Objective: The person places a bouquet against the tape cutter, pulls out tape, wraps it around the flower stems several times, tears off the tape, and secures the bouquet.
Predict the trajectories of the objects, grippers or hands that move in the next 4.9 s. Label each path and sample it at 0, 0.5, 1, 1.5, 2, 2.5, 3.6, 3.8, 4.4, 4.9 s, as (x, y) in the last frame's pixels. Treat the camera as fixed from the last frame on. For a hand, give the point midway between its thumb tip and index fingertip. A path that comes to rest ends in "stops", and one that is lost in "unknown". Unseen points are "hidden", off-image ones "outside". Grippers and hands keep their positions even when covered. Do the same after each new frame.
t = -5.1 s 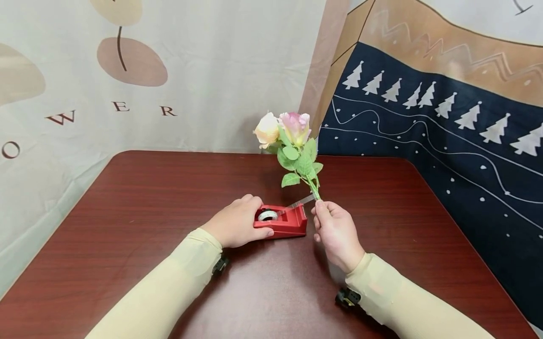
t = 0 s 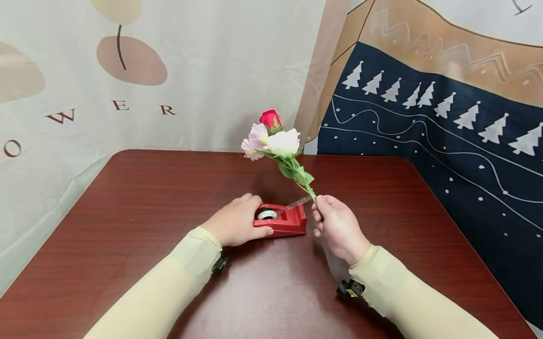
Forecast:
bouquet of artificial flowers: (284, 156) (288, 157) (288, 154) (302, 153) (299, 153) (296, 160) (300, 151) (301, 162) (294, 151) (306, 150)
right hand: (308, 203) (302, 210) (303, 213) (301, 214) (303, 207) (304, 202) (307, 204) (307, 204) (309, 202) (305, 210)

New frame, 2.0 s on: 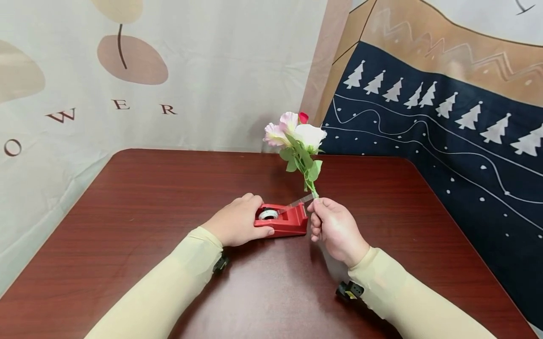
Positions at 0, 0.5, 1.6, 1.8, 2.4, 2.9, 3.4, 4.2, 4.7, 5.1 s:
bouquet of artificial flowers: (300, 153) (298, 160) (302, 151) (302, 162) (295, 151) (307, 150) (307, 158) (297, 150) (302, 168) (303, 175)

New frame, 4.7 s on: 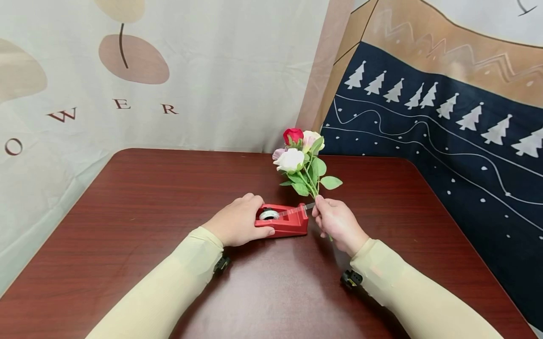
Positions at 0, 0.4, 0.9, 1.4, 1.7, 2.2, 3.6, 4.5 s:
bouquet of artificial flowers: (303, 168) (303, 176) (304, 176) (301, 165) (301, 160) (297, 163) (296, 180) (307, 164)
right hand: (308, 206) (307, 211) (308, 209) (307, 203) (305, 205) (304, 207) (303, 218) (315, 205)

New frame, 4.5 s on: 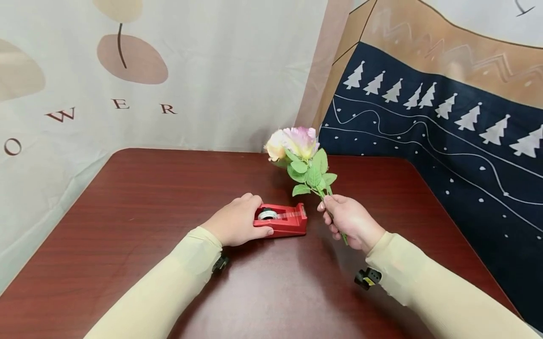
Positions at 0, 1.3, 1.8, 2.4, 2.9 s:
bouquet of artificial flowers: (306, 164) (309, 159) (312, 163) (316, 178) (315, 183)
right hand: (314, 205) (323, 200) (326, 201) (325, 212) unknown

